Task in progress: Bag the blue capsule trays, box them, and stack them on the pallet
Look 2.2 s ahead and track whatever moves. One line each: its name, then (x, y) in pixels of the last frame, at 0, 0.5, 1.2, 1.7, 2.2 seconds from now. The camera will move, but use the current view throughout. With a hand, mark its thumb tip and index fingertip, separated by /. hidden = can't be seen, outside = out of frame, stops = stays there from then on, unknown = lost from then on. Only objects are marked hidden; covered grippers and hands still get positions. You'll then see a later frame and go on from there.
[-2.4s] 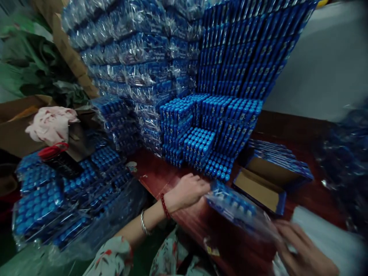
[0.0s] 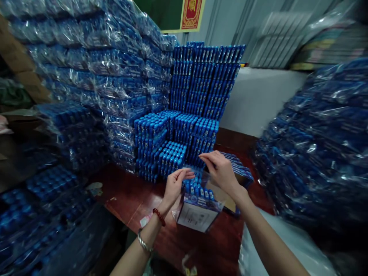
left hand: (188, 169)/(192, 170) (186, 170)/(191, 173) (180, 166)/(186, 172) (192, 224)/(200, 228) (188, 228)/(196, 237)
right hand: (201, 159)/(197, 158) (198, 157)/(195, 158) (212, 220)/(196, 196) (218, 212)/(215, 196) unknown

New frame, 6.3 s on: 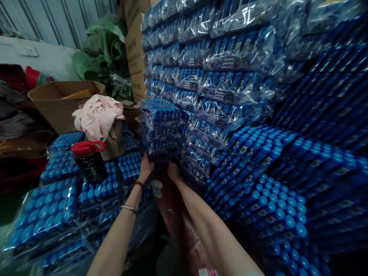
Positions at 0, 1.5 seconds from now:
short stack of bagged blue capsule boxes: (161, 132) (177, 156)
left hand: (151, 162)/(147, 149) (142, 179)/(143, 165)
right hand: (171, 166)/(168, 164) (183, 201)/(178, 202)

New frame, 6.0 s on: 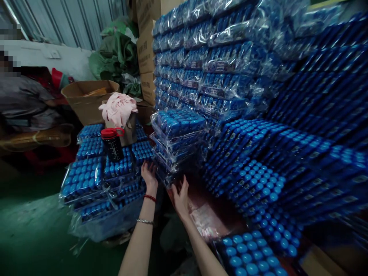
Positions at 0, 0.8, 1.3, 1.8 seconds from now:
short stack of bagged blue capsule boxes: (178, 146) (177, 143) (178, 145) (183, 140)
left hand: (146, 164)/(146, 159) (154, 166)/(160, 157) (157, 173)/(153, 169) (161, 170)/(157, 165)
right hand: (174, 184)/(184, 174) (161, 179)/(176, 175) (167, 189)/(178, 177) (200, 146)/(203, 139)

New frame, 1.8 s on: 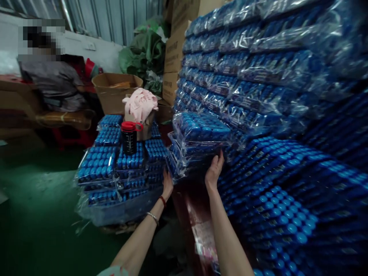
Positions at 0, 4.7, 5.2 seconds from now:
left hand: (170, 172)/(166, 166) (182, 171)/(169, 154) (178, 169)/(168, 150)

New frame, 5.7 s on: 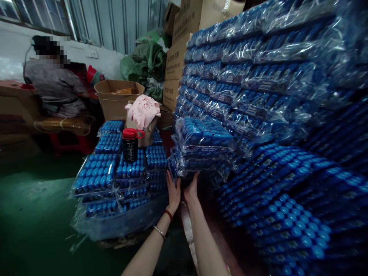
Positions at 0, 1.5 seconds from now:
short stack of bagged blue capsule boxes: (202, 150) (194, 142)
left hand: (178, 177)/(167, 169) (176, 185)/(169, 172)
right hand: (199, 170)/(187, 166) (192, 186)/(189, 182)

